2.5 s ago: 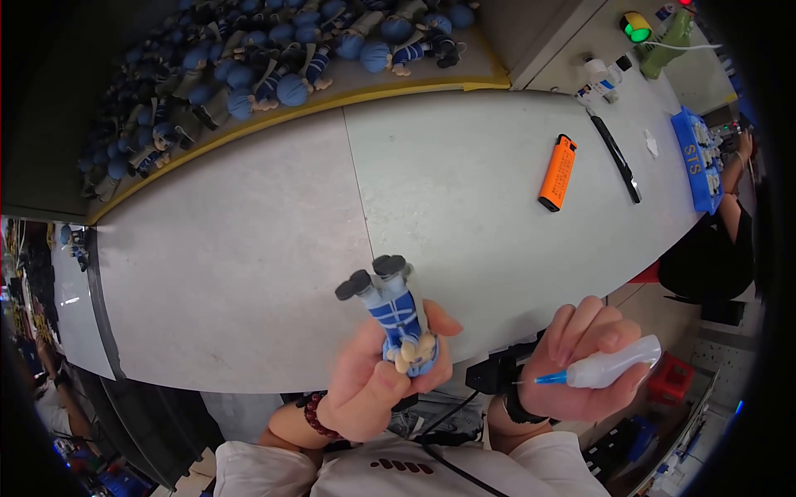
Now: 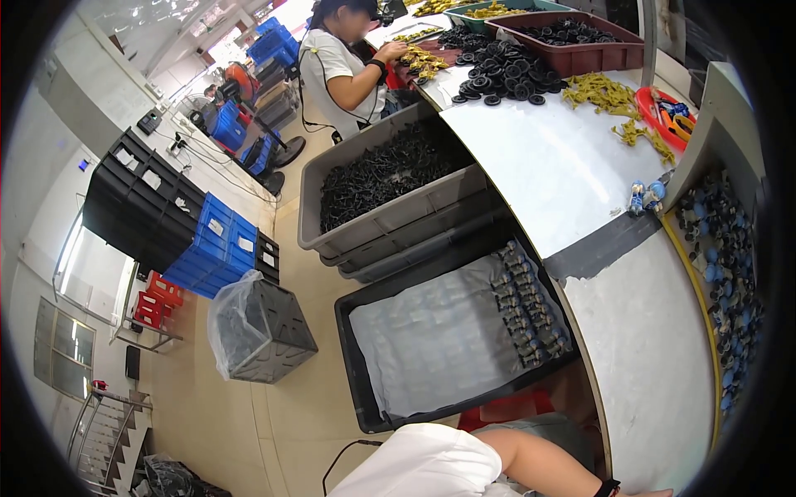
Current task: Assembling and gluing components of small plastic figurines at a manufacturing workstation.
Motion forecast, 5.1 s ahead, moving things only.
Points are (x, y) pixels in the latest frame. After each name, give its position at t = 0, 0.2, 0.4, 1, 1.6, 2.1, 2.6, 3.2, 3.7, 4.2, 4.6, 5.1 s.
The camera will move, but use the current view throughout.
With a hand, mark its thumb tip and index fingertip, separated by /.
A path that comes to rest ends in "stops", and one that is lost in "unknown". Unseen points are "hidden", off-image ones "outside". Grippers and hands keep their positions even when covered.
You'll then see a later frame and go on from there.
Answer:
blue plastic figurine: hidden hidden hidden (658, 486) outside outside outside outside outside outside outside (633, 495)

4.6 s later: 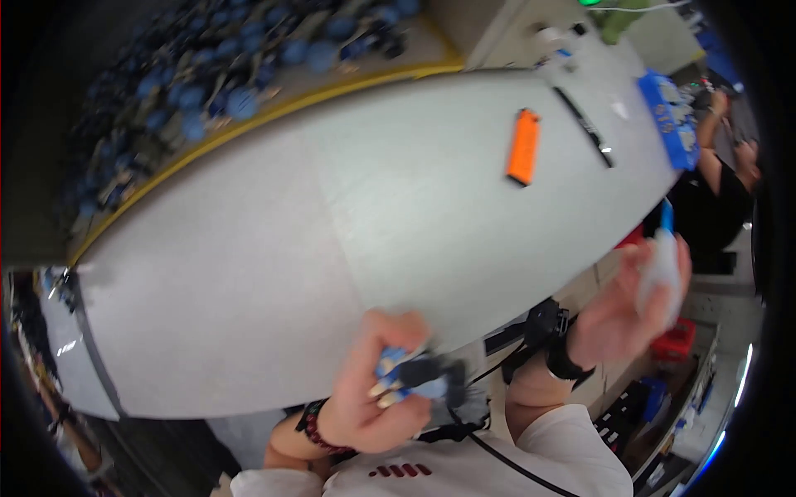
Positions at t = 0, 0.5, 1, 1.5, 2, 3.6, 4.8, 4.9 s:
blue plastic figurine: (417, 376) (381, 354) (383, 341) (380, 351) (386, 344) (392, 345) stops
glue bottle with blue needle tip: (660, 267) (575, 138) (587, 139) stops
orange lighter: (522, 148) (522, 148) (522, 148) (561, 187) (627, 140) stops
left hand: (445, 386)/(409, 352) (409, 370)/(391, 344) (403, 365)/(396, 337) (404, 371)/(394, 333) (408, 365)/(399, 327) (405, 368)/(401, 336) stops
right hand: (679, 285)/(681, 237) (583, 157)/(587, 118) (538, 201)/(529, 138) (568, 207)/(568, 187) (636, 122)/(626, 162) stops

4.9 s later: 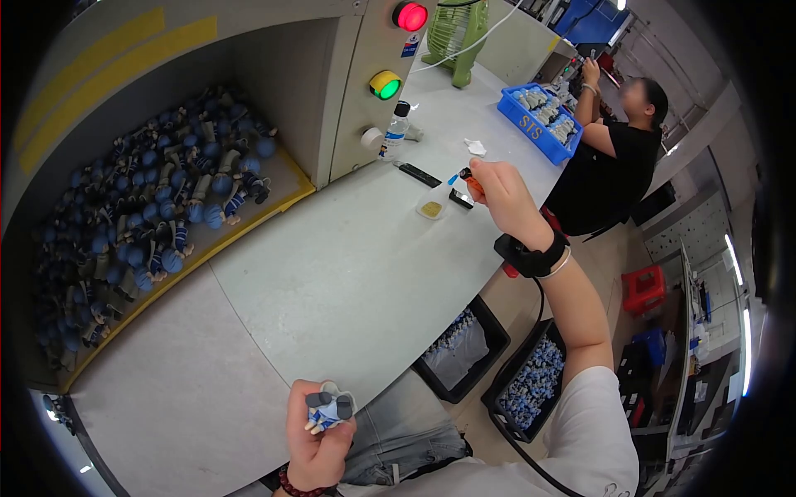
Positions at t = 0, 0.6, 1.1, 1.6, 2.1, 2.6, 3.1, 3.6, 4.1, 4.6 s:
blue plastic figurine: (328, 408) (331, 407) (333, 410) (339, 400) (342, 411) (342, 413) (309, 410) (330, 414) stops
glue bottle with blue needle tip: (435, 203) (435, 203) (436, 198) (506, 139) (451, 196) (467, 205) (490, 299) (393, 402) (375, 405) (371, 410)
orange lighter: (473, 184) (490, 174) (487, 180) (484, 185) stops
crumpled white tissue: (475, 147) (475, 147) (475, 147) (475, 145) (418, 232) stops
left hand: (346, 422)/(332, 400) (350, 420)/(336, 395) (358, 422)/(343, 401) (353, 417)/(342, 394) (353, 424)/(342, 402) (353, 427)/(341, 403) (341, 420)/(315, 399) stops
right hand: (477, 162)/(482, 198) (482, 161)/(480, 184) (440, 210)/(441, 176) (502, 130)/(496, 134) (451, 211)/(438, 208) (463, 199)/(457, 199) (556, 276)/(505, 266) (461, 428)/(411, 389) (400, 437)/(383, 392) (401, 443)/(383, 400)

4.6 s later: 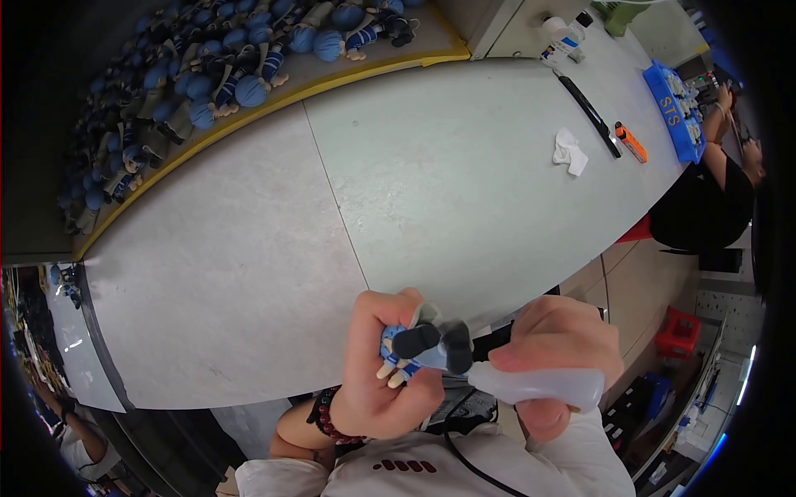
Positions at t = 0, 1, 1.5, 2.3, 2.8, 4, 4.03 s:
blue plastic figurine: (424, 348) (434, 357) (409, 358) (415, 372) (437, 343) (455, 357) (449, 357)
glue bottle with blue needle tip: (535, 384) (589, 204) (589, 213) stops
left hand: (450, 363)/(412, 325) (464, 402)/(444, 333) (428, 397)/(447, 338) (443, 423)/(416, 345) (395, 388)/(408, 336) (430, 422)/(449, 336) (428, 423)/(445, 333)
right hand: (538, 434)/(503, 352) (582, 213)/(608, 179) (611, 249)/(649, 240) (469, 380)/(514, 376) (459, 378)/(509, 373) (624, 234)/(664, 220) (615, 216)/(655, 200)

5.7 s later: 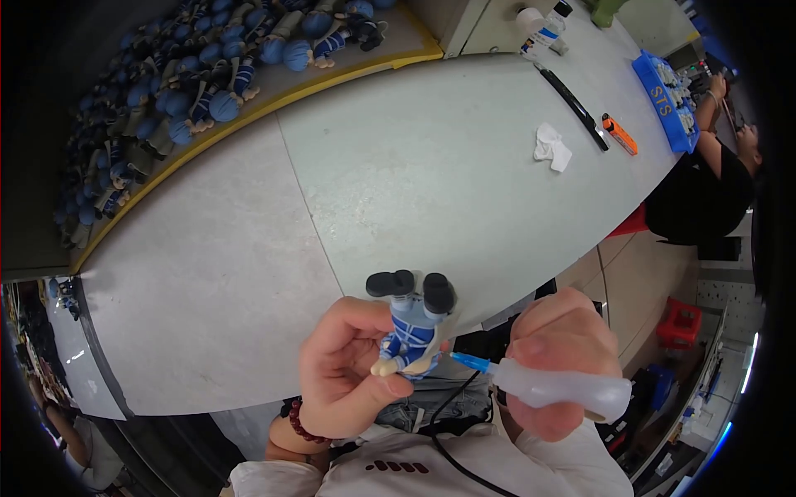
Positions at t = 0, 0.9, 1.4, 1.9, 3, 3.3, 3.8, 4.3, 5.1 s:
blue plastic figurine: (412, 327) (416, 314) (406, 328) (425, 341) (433, 344) (435, 345) (428, 342) (430, 345) (436, 366)
glue bottle with blue needle tip: (556, 386) (535, 196) (512, 187) stops
crumpled white tissue: (552, 143) (552, 143) (552, 143) (438, 390) (544, 208) stops
left hand: (415, 386)/(400, 306) (386, 366)/(409, 307) (382, 363)/(394, 326) (390, 406)/(396, 332) (363, 392)/(423, 329) (373, 394)/(415, 327) (383, 386)/(413, 325) (383, 387)/(417, 330) (360, 370)/(425, 344)
right hand: (570, 439)/(526, 347) (540, 207)/(578, 154) (556, 198)/(566, 152) (459, 375)/(461, 377) (475, 359)/(503, 370) (443, 384)/(456, 395) (445, 384)/(456, 391) (441, 381)/(448, 397) (411, 386)/(442, 417)

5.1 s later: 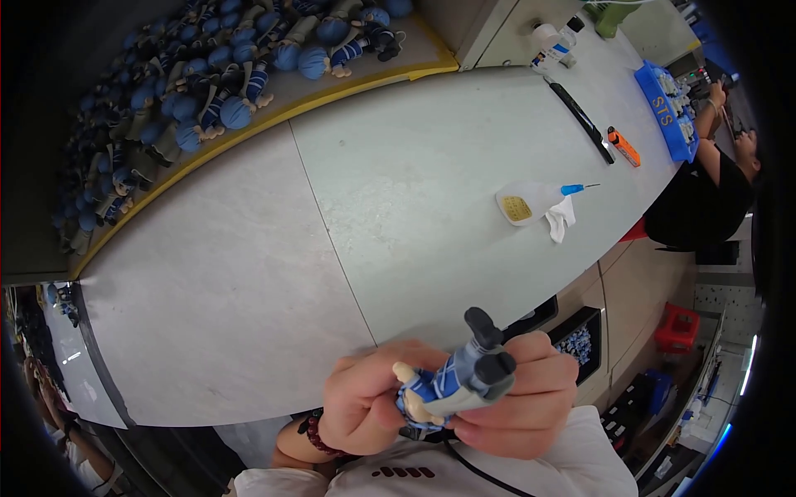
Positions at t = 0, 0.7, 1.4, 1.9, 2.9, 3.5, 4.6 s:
blue plastic figurine: (455, 380) (456, 373) (462, 396) (458, 391) (463, 371) (466, 371) (471, 369)
left hand: (384, 387)/(441, 357) (415, 417)/(438, 361) (406, 413)/(440, 370) (395, 417)/(441, 368) (422, 420)/(446, 354) (415, 416)/(442, 357) (436, 437)/(453, 346)
right hand: (430, 400)/(462, 430) (456, 404)/(466, 423) (464, 429)/(473, 436) (471, 421)/(482, 429) (465, 408)/(473, 423) (465, 410)/(470, 422) (473, 410)/(478, 423)

